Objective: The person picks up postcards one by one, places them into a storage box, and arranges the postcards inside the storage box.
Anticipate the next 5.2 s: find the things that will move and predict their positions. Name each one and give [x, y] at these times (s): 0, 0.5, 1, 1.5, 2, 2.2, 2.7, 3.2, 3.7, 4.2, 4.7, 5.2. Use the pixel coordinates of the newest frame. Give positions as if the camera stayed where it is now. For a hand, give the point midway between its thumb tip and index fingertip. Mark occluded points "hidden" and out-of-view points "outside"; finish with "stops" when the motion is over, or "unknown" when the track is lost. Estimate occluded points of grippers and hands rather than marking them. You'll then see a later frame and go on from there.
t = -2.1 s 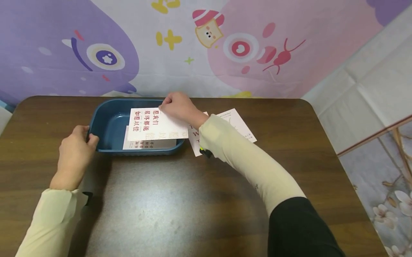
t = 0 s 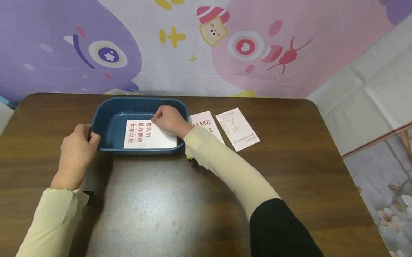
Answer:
postcard with large gold characters: [238, 129] [238, 129] [238, 129] [238, 129] [238, 129] [238, 129] [238, 129] [238, 129] [238, 129] [238, 129] [248, 131] [248, 130]
right hand: [155, 120] [155, 125] [155, 125] [156, 120] [160, 112] [167, 109] [191, 103] [218, 107] [231, 112] [237, 119] [239, 124] [238, 125]

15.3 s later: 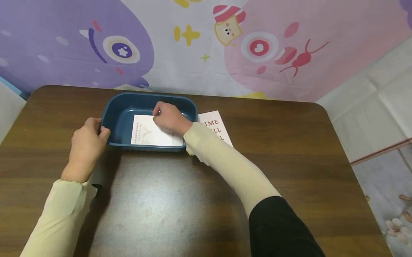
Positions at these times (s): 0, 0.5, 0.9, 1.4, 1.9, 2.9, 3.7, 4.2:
right hand: [157, 117] [154, 121] [155, 123] [155, 123] [157, 119] [172, 107] [191, 103] [202, 103]

